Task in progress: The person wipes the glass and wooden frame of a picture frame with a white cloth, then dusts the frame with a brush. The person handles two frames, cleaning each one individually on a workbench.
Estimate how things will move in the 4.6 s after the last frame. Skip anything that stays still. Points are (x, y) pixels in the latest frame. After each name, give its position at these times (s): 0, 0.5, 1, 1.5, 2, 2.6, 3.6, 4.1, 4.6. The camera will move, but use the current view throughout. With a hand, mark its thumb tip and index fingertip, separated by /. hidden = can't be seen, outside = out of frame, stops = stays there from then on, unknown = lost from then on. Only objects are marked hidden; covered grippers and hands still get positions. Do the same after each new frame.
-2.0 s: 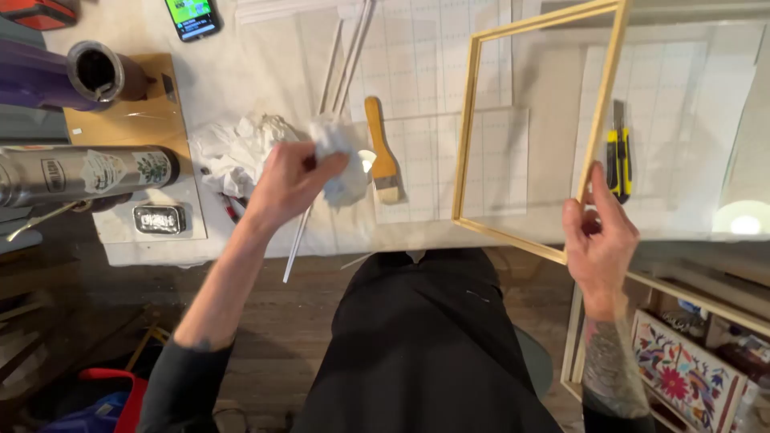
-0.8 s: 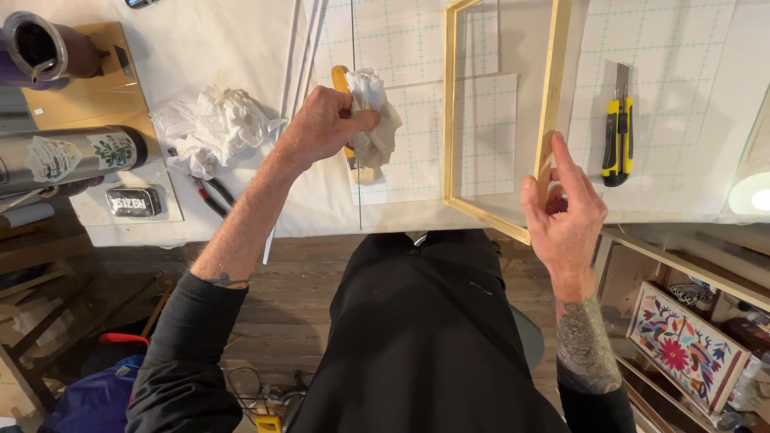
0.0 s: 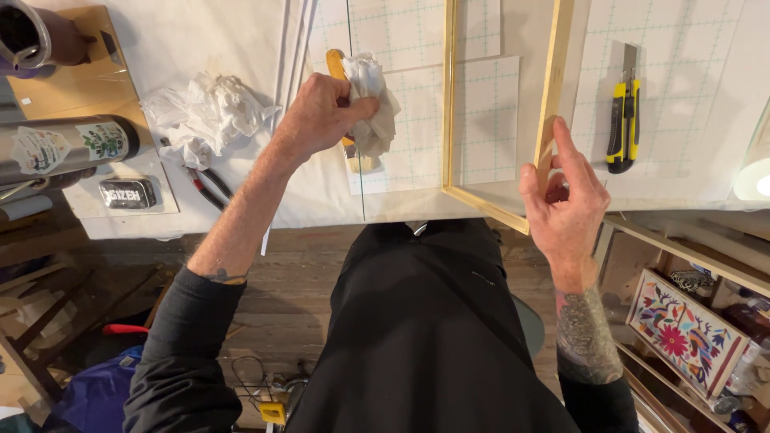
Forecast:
light wooden picture frame: (502, 89) (502, 91) (498, 86) (489, 90) (483, 91) (507, 90) (523, 84) (538, 96) (534, 114)
clear glass pane: (357, 111) (366, 112) (376, 109) (385, 110) (407, 106) (503, 93) (523, 84) (538, 96) (534, 114)
crumpled white cloth: (372, 106) (378, 109) (390, 108) (393, 104) (410, 104) (433, 143) (446, 158) (442, 177) (438, 198)
left hand: (373, 107)/(362, 113) (381, 108)/(368, 118) (390, 108)/(380, 115) (391, 102)/(390, 113) (411, 107)/(393, 130) (429, 153)/(423, 146) (456, 127)/(443, 112) (452, 143)/(454, 134) (454, 164)/(459, 148)
right hand: (528, 167)/(562, 118) (524, 168)/(560, 121) (519, 168)/(550, 120) (507, 170)/(535, 125) (496, 167)/(522, 116) (558, 157)/(569, 123) (598, 119)/(594, 102) (627, 134)/(628, 108) (617, 159)/(628, 127)

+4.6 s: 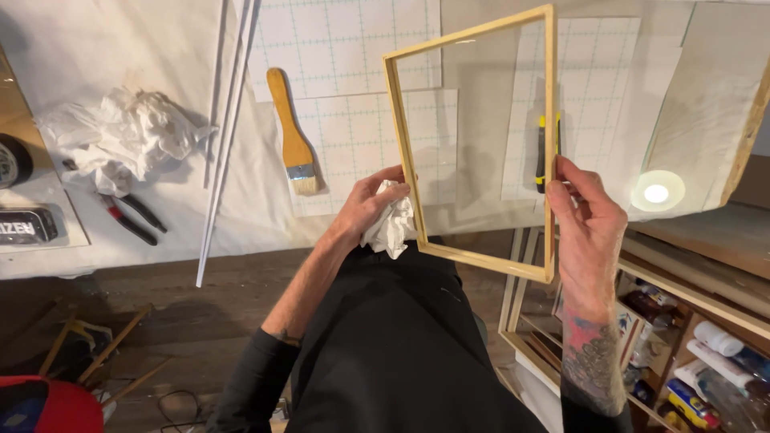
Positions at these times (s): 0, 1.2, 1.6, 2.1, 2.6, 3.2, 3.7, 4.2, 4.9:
light wooden picture frame: (479, 144) (444, 156) (426, 150) (392, 116) (391, 126) stops
clear glass pane: (479, 144) (444, 156) (426, 150) (392, 116) (391, 126) stops
crumpled white cloth: (391, 220) (368, 229) (362, 225) (334, 204) (333, 213) (442, 188) (489, 96) (446, 78) (442, 79)
left hand: (405, 188)/(409, 171) (376, 197)/(373, 173) (366, 197)/(350, 165) (340, 181)/(328, 151) (321, 174)/(321, 164) (407, 163)/(433, 161) (382, 230)/(353, 205) (365, 236)/(329, 202) (360, 231)/(332, 201)
right hand: (552, 188)/(559, 160) (518, 180)/(521, 158) (493, 168)/(493, 149) (459, 144)/(457, 129) (479, 153)/(477, 136) (441, 205)/(460, 161) (490, 107)/(492, 91) (461, 94)/(445, 82) (457, 94)/(445, 83)

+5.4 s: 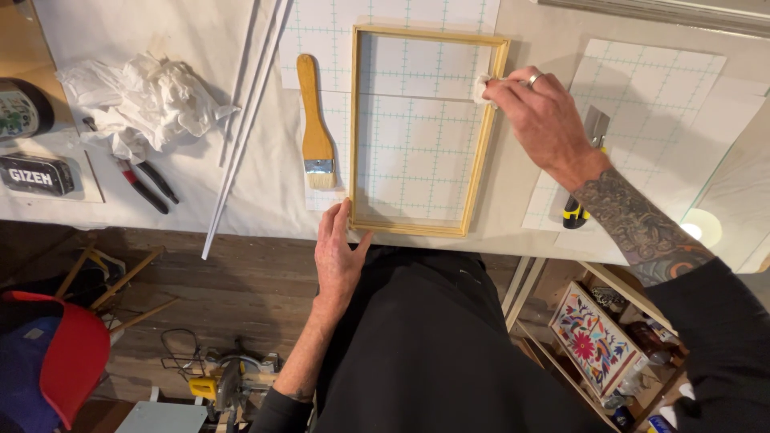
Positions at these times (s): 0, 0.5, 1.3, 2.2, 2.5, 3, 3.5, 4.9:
crumpled white cloth: (486, 90) (486, 57) (485, 62) (472, 190) (467, 196) (500, 197) (492, 157) (486, 180)
left hand: (370, 233)/(347, 200) (369, 233)/(344, 196) (369, 232)/(343, 192) (367, 230)/(340, 189) (366, 230)/(339, 190) (367, 234)/(341, 191) (353, 192)/(345, 162) (354, 179)/(353, 163)
right hand: (496, 101)/(490, 92) (499, 82)/(487, 68) (493, 81)/(484, 67) (478, 209)/(456, 197) (475, 225)/(456, 205) (502, 195)/(512, 169) (492, 149)/(505, 137) (500, 165)/(491, 146)

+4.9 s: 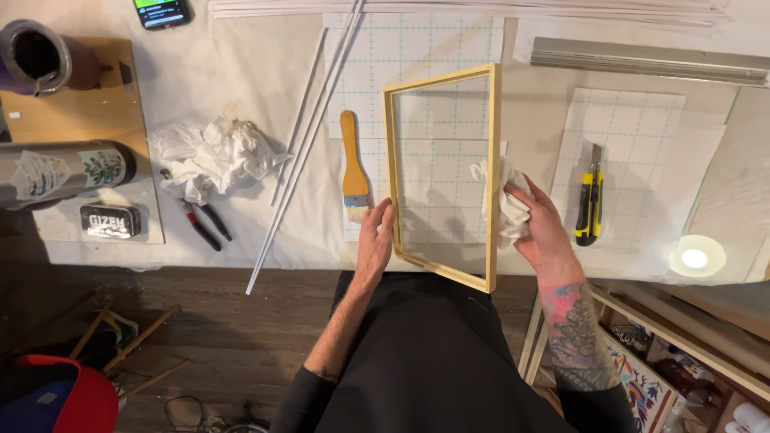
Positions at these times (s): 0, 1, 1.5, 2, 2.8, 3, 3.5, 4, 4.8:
light wooden picture frame: (443, 176) (395, 185) (405, 188) (406, 193) (409, 186) (408, 188) (407, 192) stops
clear glass pane: (443, 176) (393, 179) (403, 181) (406, 193) (409, 186) (408, 188) (407, 192) stops
crumpled white cloth: (505, 202) (451, 199) (455, 205) (453, 196) (452, 200) (454, 200) (452, 202) stops
stained crumpled white cloth: (241, 152) (241, 152) (241, 152) (241, 152) (252, 149) (235, 160) (195, 212) (245, 216) (245, 216)
crumpled white paper towel: (190, 159) (190, 159) (190, 159) (190, 159) (190, 159) (190, 159) (190, 159) (190, 159) (149, 181)
left hand: (390, 209)/(386, 199) (420, 241)/(397, 190) (439, 246)/(415, 188) (458, 245)/(407, 177) (255, 160)/(228, 135) (232, 170)/(213, 147) (197, 214)/(178, 201) (207, 207)/(176, 199) (160, 171)/(130, 155)
right hand: (516, 188)/(506, 174) (447, 193)/(441, 175) (460, 187)/(443, 172) (447, 177)/(446, 167) (469, 174)/(458, 165) (467, 180)/(459, 165) (464, 185)/(457, 169) stops

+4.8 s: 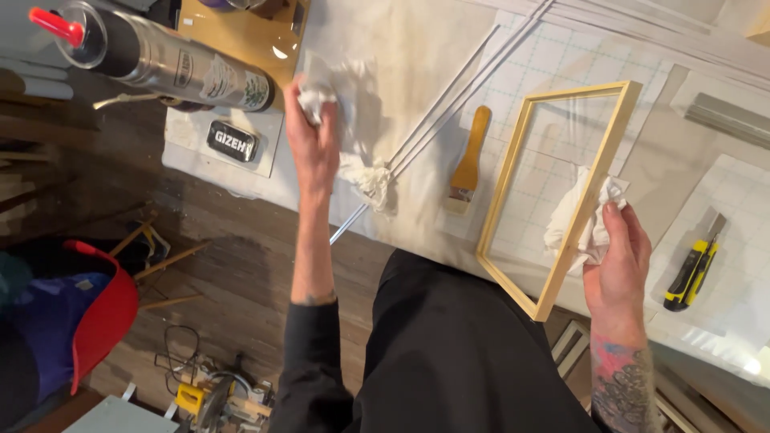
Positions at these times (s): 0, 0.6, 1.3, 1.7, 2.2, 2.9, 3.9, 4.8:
light wooden picture frame: (553, 192) (559, 191) (556, 193) (558, 191) (560, 188) (550, 185) (539, 182) (531, 186)
clear glass pane: (553, 192) (559, 191) (556, 193) (561, 191) (560, 188) (550, 185) (539, 182) (531, 186)
crumpled white cloth: (587, 219) (591, 216) (592, 218) (593, 221) (592, 214) (580, 218) (567, 215) (558, 214)
crumpled white paper towel: (325, 106) (412, 211) (424, 201) (541, 188) (524, 193) (522, 205) (509, 195) (521, 171)
left hand: (331, 100)/(313, 78) (410, 241)/(411, 223) (437, 215)/(419, 198) (539, 209)/(526, 184) (539, 220)/(529, 196) (533, 229)/(534, 204) (525, 220)/(523, 190) (540, 200)/(525, 168)
right hand: (615, 208)/(603, 188) (616, 207)/(605, 187) (610, 212)/(603, 192) (596, 212)/(592, 199) (593, 213)/(586, 197) (558, 220)/(569, 203) (549, 217)/(557, 197) (574, 199)/(568, 180)

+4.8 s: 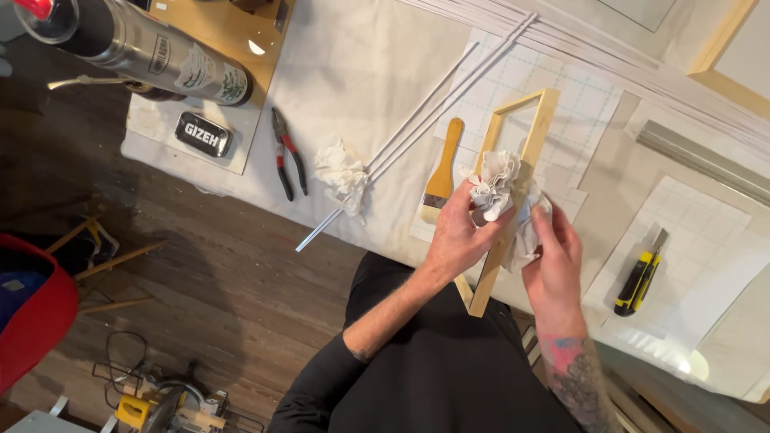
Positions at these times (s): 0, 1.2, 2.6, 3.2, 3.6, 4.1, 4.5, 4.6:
clear glass pane: (503, 198) (504, 199) (503, 198) (505, 198) (502, 199) (500, 199) (477, 191) (466, 190)
crumpled white cloth: (527, 226) (535, 213) (537, 217) (559, 136) (558, 133) (556, 140) (541, 138) (541, 140)
crumpled white paper towel: (494, 184) (493, 181) (489, 179) (508, 163) (515, 150) (496, 158) (461, 157) (455, 159)
left hand: (512, 212)/(499, 181) (514, 210)/(505, 177) (514, 210)/(504, 182) (516, 208)/(503, 148) (520, 212)/(522, 143) (518, 207)/(498, 143) (450, 173)/(470, 173) (438, 171)/(459, 161)
right hand: (541, 212)/(536, 194) (535, 201)/(533, 187) (542, 209)/(539, 191) (554, 123)/(547, 116) (551, 121)/(540, 122) stops

